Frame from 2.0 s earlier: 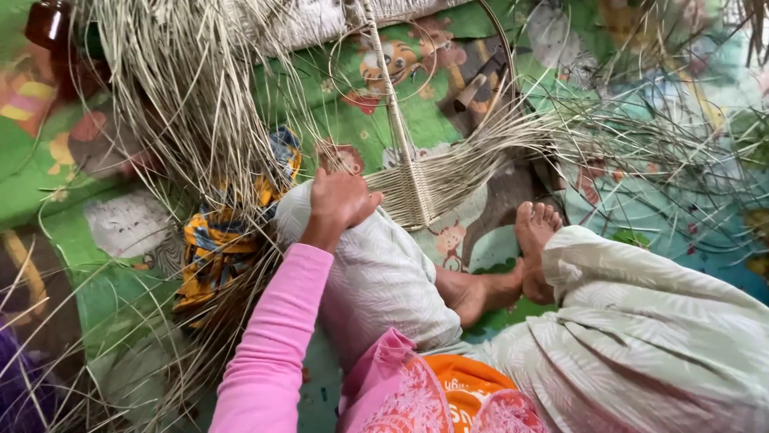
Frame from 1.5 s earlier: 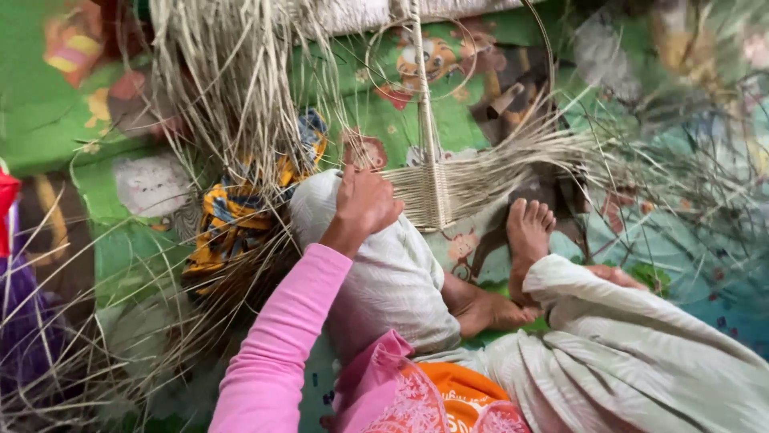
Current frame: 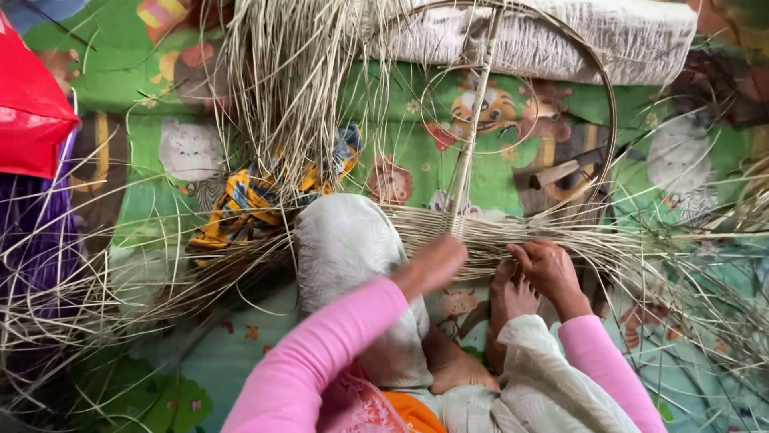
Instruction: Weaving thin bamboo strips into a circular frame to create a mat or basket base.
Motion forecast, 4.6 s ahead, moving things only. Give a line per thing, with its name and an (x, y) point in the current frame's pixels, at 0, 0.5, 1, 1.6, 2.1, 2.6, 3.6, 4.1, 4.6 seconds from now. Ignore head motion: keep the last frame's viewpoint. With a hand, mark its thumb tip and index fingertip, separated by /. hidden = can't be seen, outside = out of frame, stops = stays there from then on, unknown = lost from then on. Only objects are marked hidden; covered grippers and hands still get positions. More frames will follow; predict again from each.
thin pale bamboo strip: hidden hidden (380, 180) (429, 188) (410, 192) (451, 145) (395, 129) (359, 144) (485, 157)
left hand: (452, 267)/(451, 275) (380, 156)/(379, 157) (383, 156)/(378, 160) (423, 191)/(425, 191) (282, 155)/(292, 160) (420, 157)/(434, 159) (128, 126)/(137, 105) unknown
right hand: (507, 248)/(523, 263) (517, 250)/(523, 253) (496, 206)/(502, 201) (452, 199)/(447, 173) (511, 194)/(506, 192) (468, 167)/(469, 164) (587, 161)/(582, 170) (707, 200)/(705, 205) (525, 159)/(505, 158)

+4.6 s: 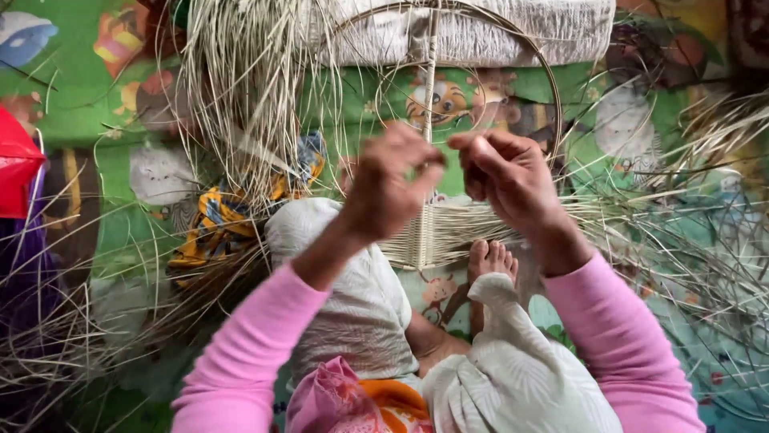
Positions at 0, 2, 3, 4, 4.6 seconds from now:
thin pale bamboo strip: (445, 147) (458, 178) (446, 199) (427, 215) (454, 209)
left hand: (426, 151)/(432, 158) (363, 148)/(385, 139) (425, 190)/(425, 194) (401, 226)/(415, 231) (402, 222)/(413, 225)
right hand: (482, 144)/(464, 145) (569, 178)/(549, 175) (455, 192)/(452, 193) (436, 210)/(437, 210) (486, 195)/(491, 197)

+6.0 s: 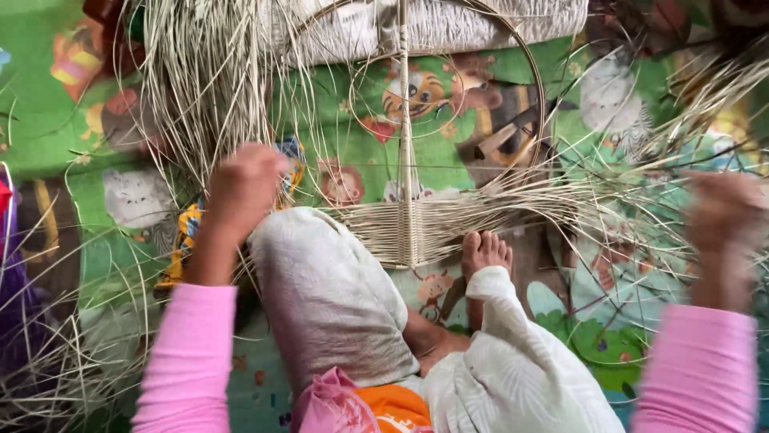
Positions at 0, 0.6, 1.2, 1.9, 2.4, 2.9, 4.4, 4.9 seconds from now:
thin pale bamboo strip: (481, 178) (436, 203) (423, 199) (418, 195) (411, 193) (410, 189) (404, 196) (412, 197)
left hand: (287, 163)/(286, 167) (428, 203)/(426, 207) (397, 184)/(397, 184) (406, 182)/(401, 184) (404, 187)/(395, 181) (404, 197)/(397, 197) (395, 196)/(392, 203) (394, 187)/(391, 194)
right hand: (663, 182)/(639, 187) (436, 219)/(427, 208) (439, 204)/(440, 208) (428, 196)/(426, 194) (418, 198)/(417, 194) (417, 195)/(411, 190) (410, 200)/(417, 193) (428, 194)/(428, 192)

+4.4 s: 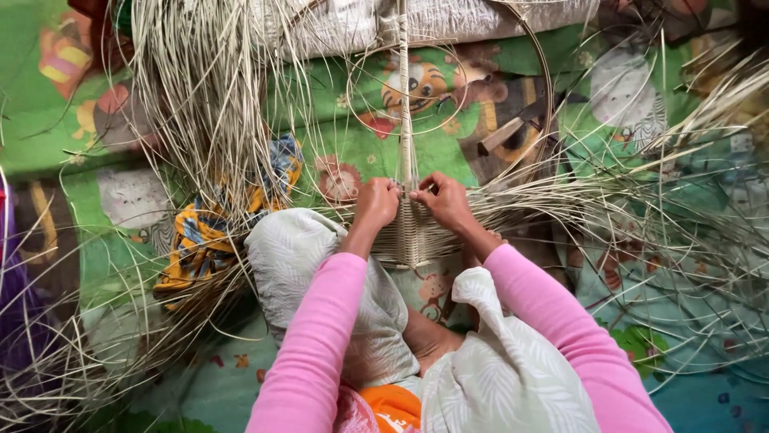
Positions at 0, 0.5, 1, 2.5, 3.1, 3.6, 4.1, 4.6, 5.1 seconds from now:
thin pale bamboo strip: (406, 192) (414, 194) (414, 195) (413, 193) (409, 194) (403, 197) (400, 198) (387, 202) (403, 199)
left hand: (397, 192)/(394, 200) (396, 183)/(392, 190) (387, 194)/(391, 195) (400, 204)/(407, 199) (391, 202)/(398, 192) (382, 199)/(388, 198) (375, 204)/(376, 200) (325, 201)/(325, 208) (370, 187)/(370, 177)
right hand: (412, 196)/(419, 189) (430, 190)/(431, 188) (435, 194)/(435, 192) (419, 200)/(416, 195) (415, 200)/(417, 168) (412, 203)/(416, 174) (413, 202)/(415, 175) (416, 203)/(419, 177) (433, 195)/(433, 191)

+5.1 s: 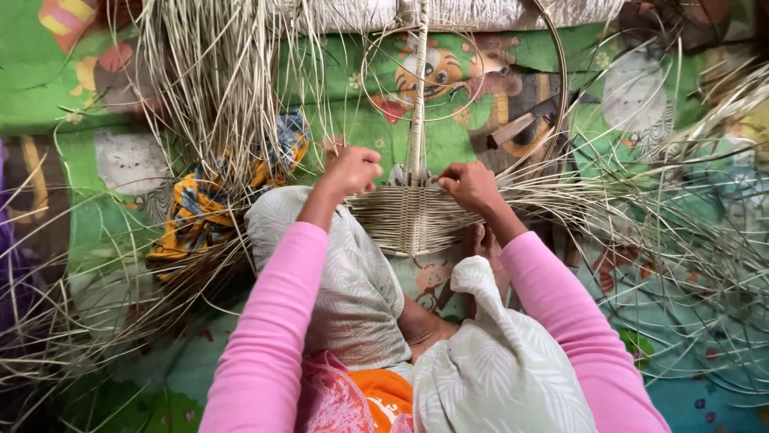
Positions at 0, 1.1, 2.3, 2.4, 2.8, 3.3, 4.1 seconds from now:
thin pale bamboo strip: hidden hidden hidden hidden (305, 99) (360, 157) (379, 189)
left hand: (379, 171)/(379, 160) (392, 160)/(396, 150) (399, 176)/(404, 160) (398, 175)/(401, 159) (306, 105)/(305, 101) (362, 154)/(362, 160) (386, 194)/(378, 196)
right hand: (442, 183)/(441, 180) (462, 187)/(465, 190) (421, 182)/(425, 149) (420, 182)/(423, 151) (424, 162)/(421, 130) (364, 175)/(349, 154) (379, 196)/(367, 196)

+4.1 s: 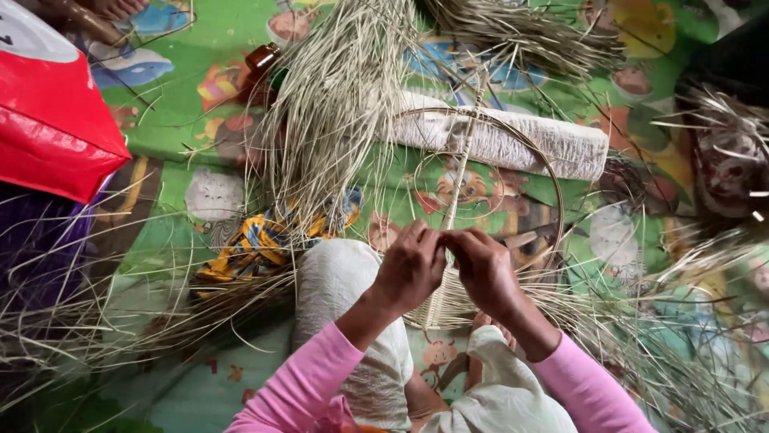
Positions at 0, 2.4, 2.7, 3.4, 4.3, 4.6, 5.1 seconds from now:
thin pale bamboo strip: (441, 238) (489, 232) (500, 214) (479, 217) (477, 231) (496, 219) (499, 219)
right hand: (443, 240)/(434, 239) (523, 242)/(522, 243) (504, 229)/(497, 232) (562, 206)/(554, 217) (512, 219)/(508, 219) (665, 229)/(667, 228) (742, 244)/(732, 237)

